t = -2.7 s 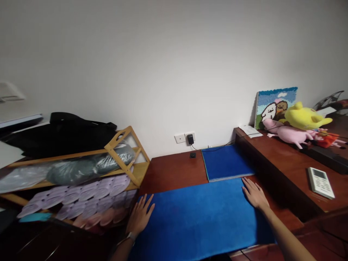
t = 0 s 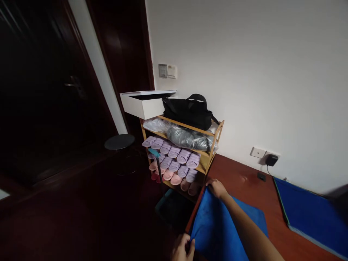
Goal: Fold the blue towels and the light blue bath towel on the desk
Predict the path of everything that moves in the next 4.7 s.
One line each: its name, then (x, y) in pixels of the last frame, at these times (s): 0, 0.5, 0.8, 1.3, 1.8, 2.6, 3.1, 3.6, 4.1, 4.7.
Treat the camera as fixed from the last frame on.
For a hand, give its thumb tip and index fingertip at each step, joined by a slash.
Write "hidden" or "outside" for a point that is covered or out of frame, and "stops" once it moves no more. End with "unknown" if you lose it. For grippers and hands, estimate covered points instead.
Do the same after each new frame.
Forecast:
light blue towel: (220, 228) (221, 227) (231, 240) outside outside (253, 233) (248, 238) (260, 243) (257, 239) (257, 239)
left hand: (194, 237)/(192, 245) (190, 237)/(188, 238) (189, 232)/(189, 232) (222, 213)/(219, 200) (240, 199)/(232, 189) (216, 194)/(219, 193) (203, 214)/(205, 215) (216, 224)/(218, 223) (267, 220)/(263, 207) (233, 196)/(229, 185)
right hand: (211, 186)/(206, 185) (211, 184)/(209, 184) (232, 189)/(229, 188) outside outside (257, 190)/(254, 187) (273, 248)/(280, 240) (274, 225)/(275, 215) (275, 225)/(276, 215) (270, 220)/(272, 210)

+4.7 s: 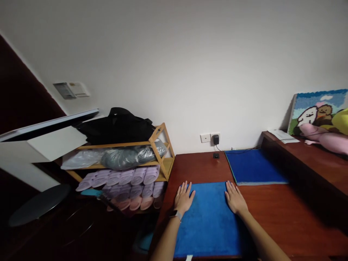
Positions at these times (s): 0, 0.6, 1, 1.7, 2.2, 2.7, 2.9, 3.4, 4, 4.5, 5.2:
left hand: (193, 192)/(190, 183) (200, 206)/(195, 194) (191, 207)/(187, 195) (222, 225)/(218, 208) (187, 230)/(181, 214) (220, 223)/(215, 207) (232, 229)/(227, 211) (186, 234)/(180, 215) (195, 226)/(189, 208) (196, 207)/(190, 196) (188, 208)/(181, 197)
right hand: (225, 193)/(227, 183) (226, 193)/(227, 183) (228, 201)/(230, 191) (233, 219)/(234, 205) (234, 225)/(236, 210) (236, 231)/(237, 215) (236, 232)/(236, 216) (236, 234)/(238, 217) (230, 212)/(231, 200) (230, 214)/(232, 200) (224, 193)/(227, 184)

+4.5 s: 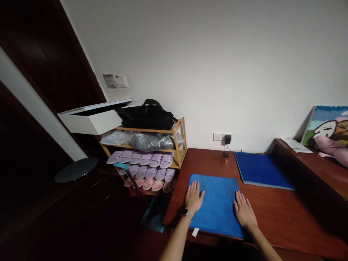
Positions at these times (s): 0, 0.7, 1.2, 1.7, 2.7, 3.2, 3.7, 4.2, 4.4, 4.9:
dark blue folded towel stack: (262, 170) (262, 170) (262, 170) (262, 170) (260, 170) (272, 201) stops
left hand: (205, 191)/(199, 182) (197, 191)/(191, 181) (229, 186)/(226, 177) (201, 181)/(196, 173) (193, 180)/(190, 171) (195, 179)/(190, 171) (194, 179)/(191, 170) (198, 177)/(195, 170) (219, 182)/(218, 174) (191, 177)/(188, 171)
right hand: (234, 202)/(237, 193) (230, 185)/(233, 179) (231, 185)/(232, 178) (231, 185)/(233, 179) (247, 182)/(248, 175) (250, 215)/(252, 203) (234, 186)/(235, 179) (222, 182)/(225, 175) stops

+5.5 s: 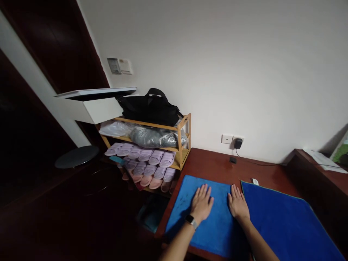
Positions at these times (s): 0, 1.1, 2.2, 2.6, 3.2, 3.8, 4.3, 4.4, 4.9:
light blue towel: (211, 216) (211, 216) outside outside outside (302, 233) (300, 232) (298, 233) (289, 227)
dark blue folded towel stack: (285, 223) (285, 223) (285, 223) (285, 223) (285, 223) (285, 223) (285, 223) (285, 223) outside
left hand: (213, 198)/(210, 187) (218, 221)/(220, 205) (149, 260)/(158, 246) outside (276, 164)/(272, 163) (265, 245)/(266, 247) (262, 249)/(266, 254) (266, 246)/(270, 250) outside/(281, 236)
right hand: (229, 195)/(233, 186) (227, 223)/(233, 211) outside outside outside outside outside outside outside/(316, 248)

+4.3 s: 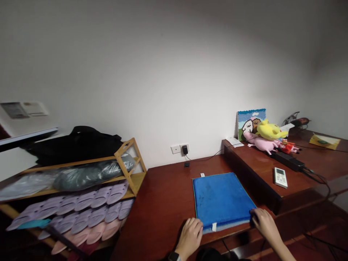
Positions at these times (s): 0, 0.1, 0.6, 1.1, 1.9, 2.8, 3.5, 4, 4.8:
light blue towel: (221, 199) (221, 200) (219, 200) (186, 210) (185, 218) stops
dark blue folded towel stack: (226, 226) (226, 226) (223, 227) (183, 245) (184, 253) stops
left hand: (200, 227)/(203, 229) (202, 223)/(206, 224) (217, 235)/(214, 210) (173, 248)/(175, 224) (188, 235)/(191, 224) (165, 245)/(158, 229) (176, 211)/(170, 203) (166, 214)/(160, 206) (170, 197)/(165, 190)
right hand: (253, 216)/(250, 213) (249, 213)/(247, 209) (239, 217)/(237, 205) (206, 226)/(206, 213) (208, 230)/(210, 217) (208, 213)/(209, 203) (205, 212)/(207, 202) (201, 192)/(203, 185) (201, 193)/(204, 186)

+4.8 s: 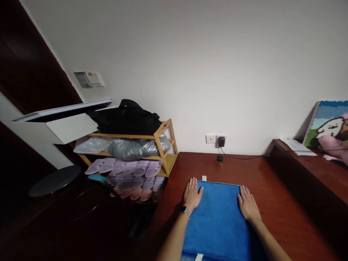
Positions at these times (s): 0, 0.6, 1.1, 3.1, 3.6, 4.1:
light blue towel: (217, 218) (217, 218) (217, 218) (228, 215) (241, 226) outside
left hand: (202, 187)/(196, 178) (201, 205)/(201, 192) outside/(210, 240) unknown
right hand: (238, 195)/(240, 186) (241, 228)/(239, 212) outside/(239, 237) (256, 258)/(248, 236) outside/(258, 251) outside

